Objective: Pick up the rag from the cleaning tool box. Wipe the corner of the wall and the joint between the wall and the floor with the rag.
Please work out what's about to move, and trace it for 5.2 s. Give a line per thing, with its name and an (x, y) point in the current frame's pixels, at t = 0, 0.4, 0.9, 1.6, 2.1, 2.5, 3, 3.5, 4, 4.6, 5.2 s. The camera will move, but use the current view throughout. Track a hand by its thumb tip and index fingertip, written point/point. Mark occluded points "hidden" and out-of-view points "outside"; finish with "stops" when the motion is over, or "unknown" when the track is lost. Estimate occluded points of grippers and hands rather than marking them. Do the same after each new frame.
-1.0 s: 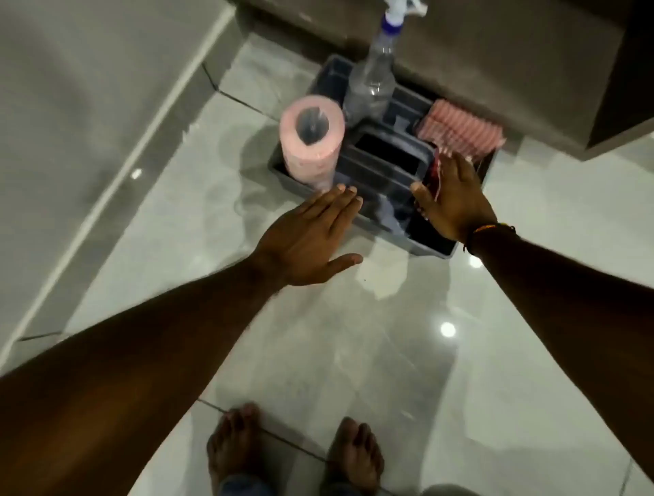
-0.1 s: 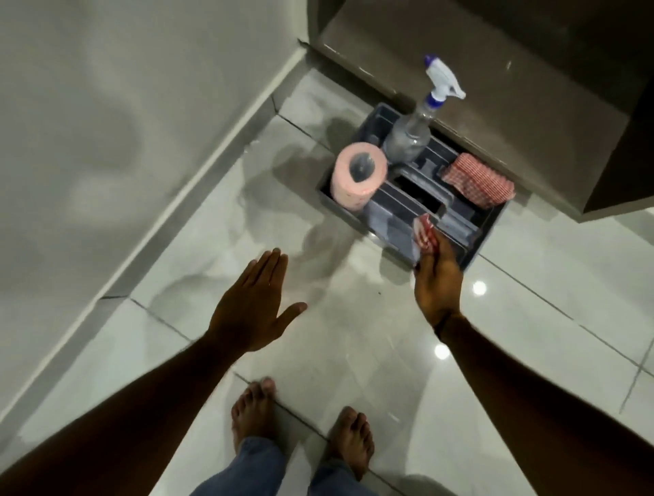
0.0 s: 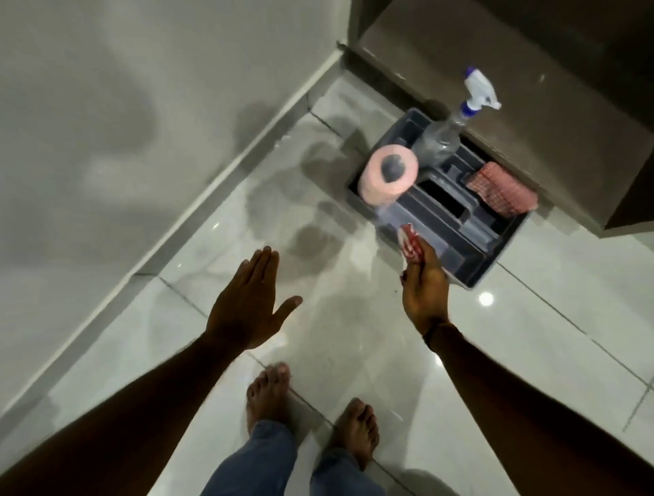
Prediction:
small red and white checked rag: (410, 243) (268, 223) (253, 226) (271, 161) (215, 218) (226, 206) (313, 117) (213, 217) (193, 239) (295, 133) (226, 207)
left hand: (299, 296)/(271, 253) (215, 306)/(184, 280) (229, 296)/(197, 274) (227, 293)/(196, 272) (226, 294)/(194, 271) (226, 294)/(193, 271) (227, 294)/(195, 272) (225, 293)/(190, 272) stops
right hand: (411, 258)/(413, 237) (283, 240)/(270, 213) (268, 249)/(247, 229) (273, 184)/(261, 160) (228, 240)/(206, 224) (236, 224)/(216, 212) (311, 132)/(311, 119) (224, 238)/(206, 222) (203, 260)/(183, 246) (292, 141)/(291, 131) (222, 231)/(218, 206)

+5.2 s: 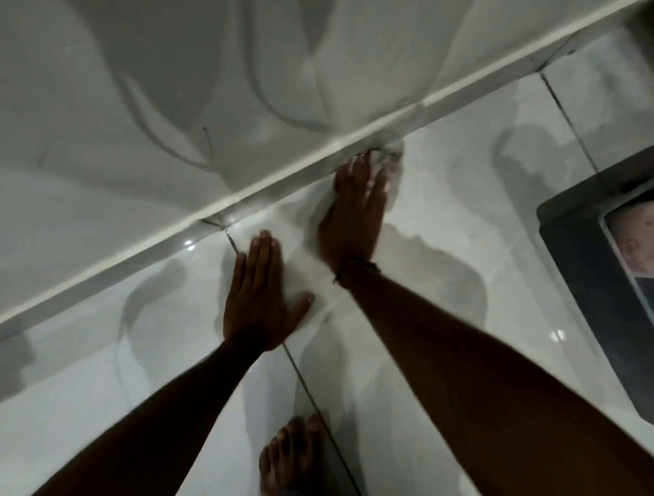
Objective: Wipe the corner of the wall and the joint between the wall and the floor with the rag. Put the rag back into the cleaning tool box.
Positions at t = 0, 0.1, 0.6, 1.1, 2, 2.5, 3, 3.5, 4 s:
small red and white checked rag: (368, 170) (333, 187) (300, 200) (549, 79) (277, 211) (450, 124) (515, 100) (276, 211) (596, 357)
left hand: (308, 292)/(270, 243) (307, 293)/(270, 243) (307, 291)/(269, 242) (309, 292)/(269, 241) (301, 288)/(260, 242) (307, 288)/(257, 243) (306, 289)/(259, 242) (301, 291)/(264, 247) (460, 413)/(436, 314)
right hand: (346, 204)/(352, 163) (297, 225)/(313, 185) (318, 231)/(283, 205) (529, 101)/(543, 85) (275, 251)/(260, 221) (442, 165)/(428, 130) (474, 123)/(505, 85) (275, 250)/(260, 228) (601, 419)/(591, 346)

